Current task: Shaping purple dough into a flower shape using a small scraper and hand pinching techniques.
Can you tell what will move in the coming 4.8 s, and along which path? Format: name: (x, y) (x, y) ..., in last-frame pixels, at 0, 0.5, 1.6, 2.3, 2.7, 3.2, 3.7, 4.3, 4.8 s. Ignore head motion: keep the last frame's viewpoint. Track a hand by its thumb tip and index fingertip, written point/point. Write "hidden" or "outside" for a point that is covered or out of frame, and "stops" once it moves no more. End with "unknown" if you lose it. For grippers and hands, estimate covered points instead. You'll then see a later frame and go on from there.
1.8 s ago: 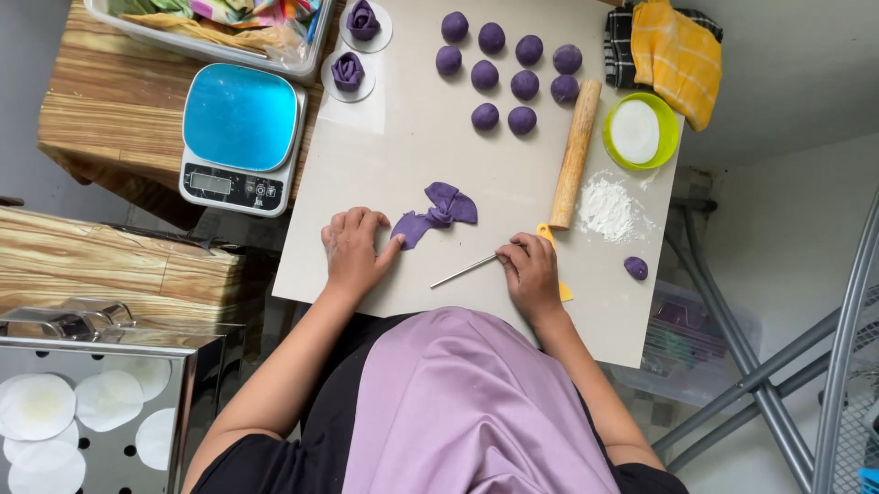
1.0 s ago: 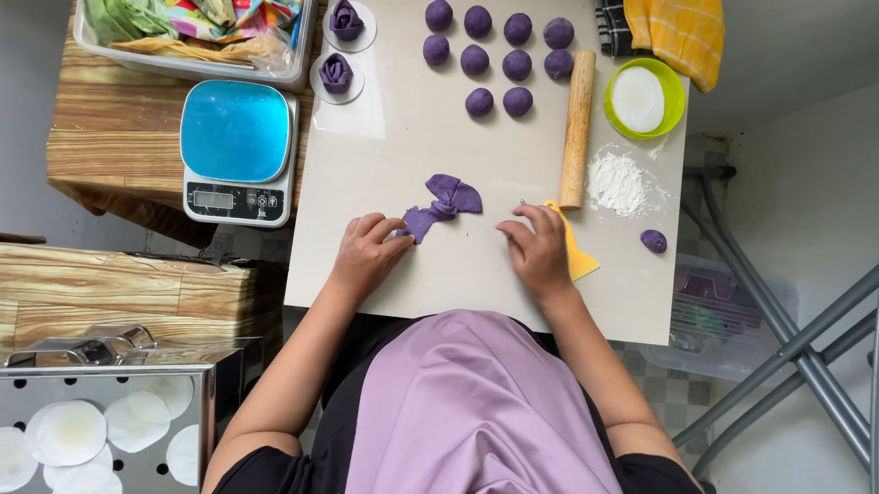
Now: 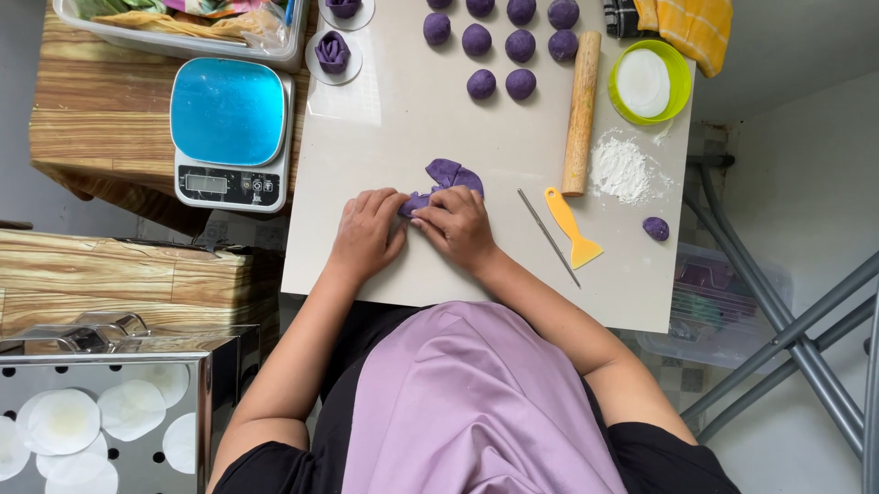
left hand: (402, 226)/(406, 200) (408, 201)/(411, 198) (425, 182)/(432, 179) (432, 180)/(428, 178) (427, 199)/(430, 189) (438, 199)/(436, 185) (445, 203)/(437, 186) (445, 208)/(436, 186) (444, 200)/(435, 180)
right hand: (415, 219)/(420, 217) (425, 214)/(426, 209) (434, 207)/(436, 205) (445, 210)/(441, 205) (493, 183)/(485, 165) (487, 179)/(485, 168) (484, 182)/(481, 172) (483, 180)/(479, 171) (472, 186)/(478, 175)

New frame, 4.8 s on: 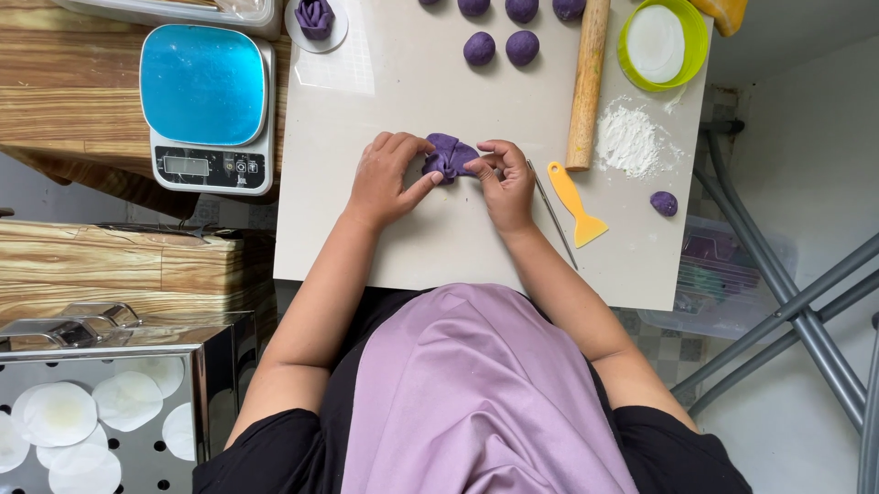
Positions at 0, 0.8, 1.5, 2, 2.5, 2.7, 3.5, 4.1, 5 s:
left hand: (441, 175)/(431, 153) (440, 173)/(430, 133) (439, 130)/(437, 138) (442, 138)/(438, 137) (458, 156)/(458, 143) (453, 153)/(458, 149) (467, 154)/(460, 152) stops
right hand: (471, 159)/(477, 147) (477, 153)/(484, 128) (464, 154)/(469, 153) (462, 156)/(468, 157) (462, 156)/(468, 146) (466, 155)/(470, 145) (467, 155)/(469, 162) (463, 164)/(471, 156) (468, 161)/(471, 170)

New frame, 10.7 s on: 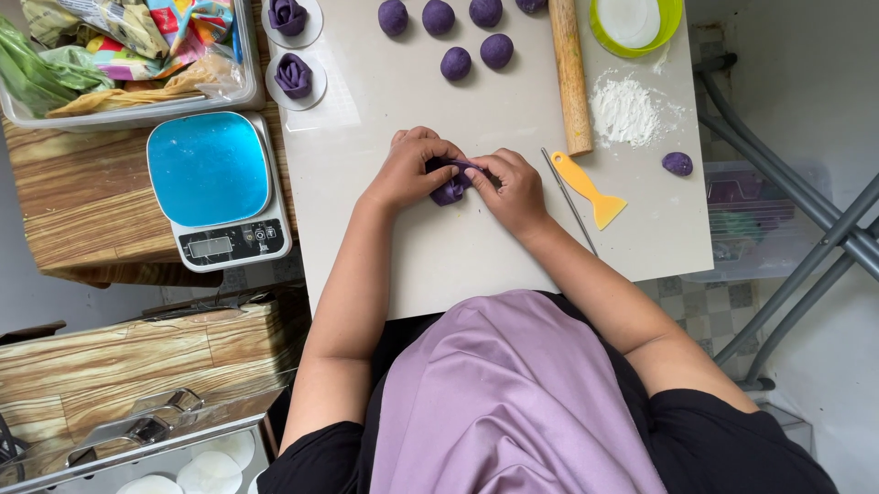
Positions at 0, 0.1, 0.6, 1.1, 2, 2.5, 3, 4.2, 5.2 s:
right hand: (469, 169)/(470, 165) (469, 167)/(468, 160) (467, 168)/(471, 152) (465, 172)/(474, 172) (461, 174)/(475, 177) stops

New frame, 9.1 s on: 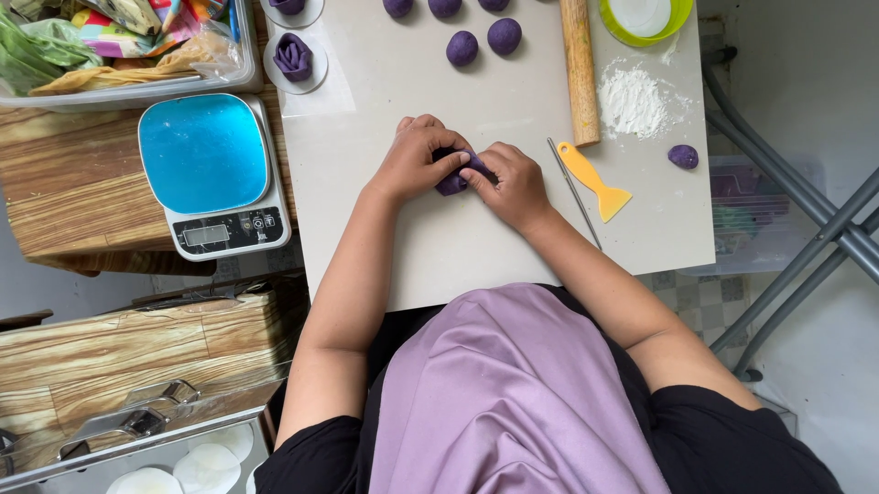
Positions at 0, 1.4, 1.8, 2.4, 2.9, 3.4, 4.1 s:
left hand: (470, 157)/(471, 157) (469, 158)/(468, 157) (470, 158)/(469, 158) (469, 161)/(467, 158) (467, 160)/(468, 158) (468, 161)/(468, 161) (457, 153)/(465, 140)
right hand: (464, 166)/(478, 173) (466, 165)/(475, 170) (465, 165)/(477, 169) (466, 168)/(469, 155) (471, 157)/(479, 174) stops

